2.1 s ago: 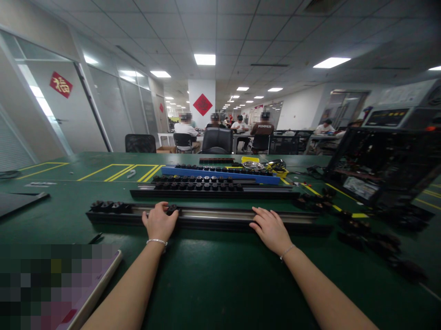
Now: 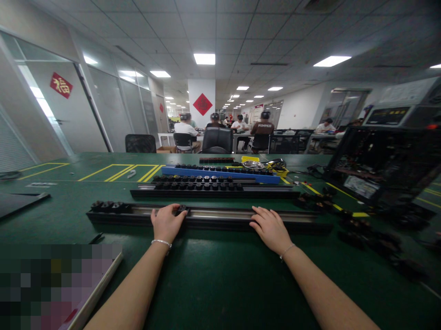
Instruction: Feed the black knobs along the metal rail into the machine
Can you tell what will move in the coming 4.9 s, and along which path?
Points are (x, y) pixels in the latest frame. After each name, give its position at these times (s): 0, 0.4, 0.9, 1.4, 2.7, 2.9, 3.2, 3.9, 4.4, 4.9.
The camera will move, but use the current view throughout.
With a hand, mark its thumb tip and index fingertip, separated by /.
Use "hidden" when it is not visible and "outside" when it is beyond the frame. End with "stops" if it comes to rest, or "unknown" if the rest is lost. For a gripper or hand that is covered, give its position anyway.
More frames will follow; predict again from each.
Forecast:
black knob: (181, 210) (184, 211) (186, 211) (189, 211) (197, 211) (197, 211) (198, 211) (204, 211) (206, 211) (208, 211)
left hand: (184, 211)/(179, 208) (186, 211)/(182, 208) (188, 211)/(183, 210) (190, 212)/(186, 210) (195, 212)/(192, 211) (195, 211)/(192, 210) (196, 212)/(194, 212) (200, 216)/(199, 212) (202, 217)/(202, 213) (203, 218)/(203, 213)

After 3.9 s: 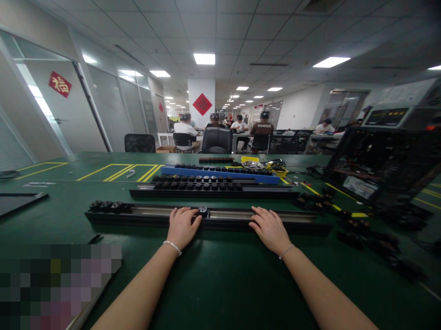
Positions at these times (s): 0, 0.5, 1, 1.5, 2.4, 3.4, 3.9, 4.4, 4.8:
black knob: (203, 211) (205, 212) (208, 211) (211, 212) (219, 212) (221, 212) (228, 212) (231, 213) (233, 212)
left hand: (199, 216)/(199, 212) (201, 218)/(202, 213) (202, 218)/(203, 213) (205, 221)/(206, 213) (209, 227)/(213, 212) stops
right hand: (251, 223)/(251, 222) (251, 223)/(250, 222) (251, 222)/(251, 221) (250, 224)/(248, 219) (236, 228)/(227, 218) (236, 227)/(224, 218) (237, 227)/(230, 218) (236, 222)/(234, 221) (237, 219)/(234, 221)

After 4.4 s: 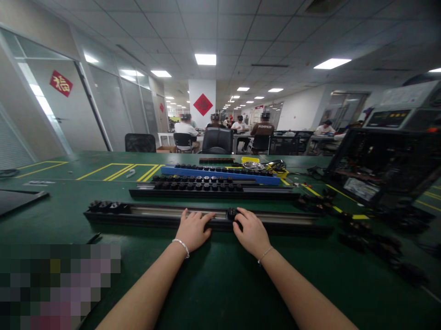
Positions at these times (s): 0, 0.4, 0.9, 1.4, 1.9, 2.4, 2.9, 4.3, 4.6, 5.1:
black knob: (232, 214) (233, 213) (236, 213) (239, 214) (241, 214) (246, 214) (248, 214) (259, 214) stops
right hand: (236, 223)/(234, 222) (237, 220)/(234, 222) (236, 216)/(240, 221) (237, 216)/(238, 213) (240, 216)/(241, 212) (245, 216)/(245, 213) (247, 216)/(248, 213) (257, 216)/(258, 213) stops

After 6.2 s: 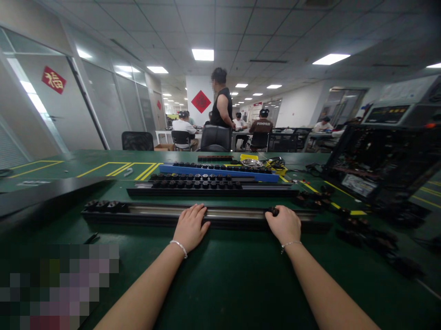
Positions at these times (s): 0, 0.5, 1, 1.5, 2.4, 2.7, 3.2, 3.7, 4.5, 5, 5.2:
black knob: (274, 212) (283, 212) (288, 212) (293, 212) (303, 212) (306, 212) (310, 213) (315, 214) (324, 215) (330, 216) (333, 217)
left hand: (208, 221)/(207, 209) (208, 221)/(207, 209) (207, 222)/(208, 212) (207, 222)/(208, 213) (207, 221)/(207, 216) (208, 222)/(206, 217) stops
right hand: (271, 212)/(274, 211) (278, 212)/(282, 212) (284, 212)/(288, 210) (287, 211)/(292, 210) (296, 212)/(301, 212) (299, 212)/(305, 212) (303, 212)/(308, 212) (308, 212)/(313, 212) (318, 214)/(321, 213) (324, 216)/(327, 213) (327, 216)/(331, 214)

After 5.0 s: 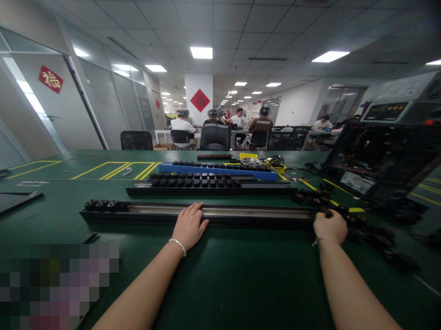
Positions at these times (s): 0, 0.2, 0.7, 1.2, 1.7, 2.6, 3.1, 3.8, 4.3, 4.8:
black knob: (328, 214) (331, 215) (337, 215) (342, 221) hidden hidden hidden hidden hidden hidden
black knob: (123, 206) (123, 206) (123, 206) (123, 206) (123, 206) (128, 206) (128, 206) (134, 206) (140, 204) (145, 205)
left hand: (206, 220)/(205, 218) (206, 220)/(205, 218) (207, 220)/(205, 217) (206, 217)/(205, 213) (151, 202)/(141, 200) (137, 204)/(129, 202) (132, 204)/(124, 202) (140, 204)/(132, 203) (146, 204)/(140, 202) (152, 203)/(147, 202)
right hand: (322, 213)/(326, 211) (326, 213)/(330, 211) (331, 214)/(335, 214) (335, 220)/(339, 217) (321, 211)/(321, 204) (294, 210)/(287, 207) (255, 209)/(252, 204) unknown

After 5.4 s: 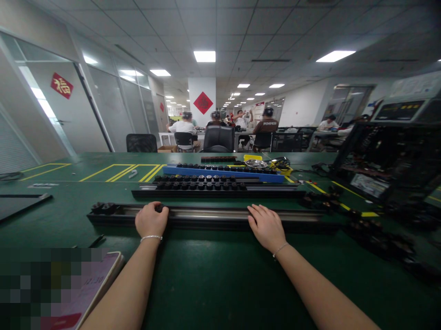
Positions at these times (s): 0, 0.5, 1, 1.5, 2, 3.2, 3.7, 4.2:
black knob: (158, 208) (165, 208) (171, 208) (175, 208) (179, 208) (190, 209) (192, 210) (197, 210)
left hand: (164, 207)/(159, 204) (169, 207)/(165, 205) (175, 207)/(171, 205) (179, 207)/(175, 205) (183, 207)/(179, 206) (194, 210)/(190, 207) (197, 210)/(192, 206) (200, 212)/(195, 207)

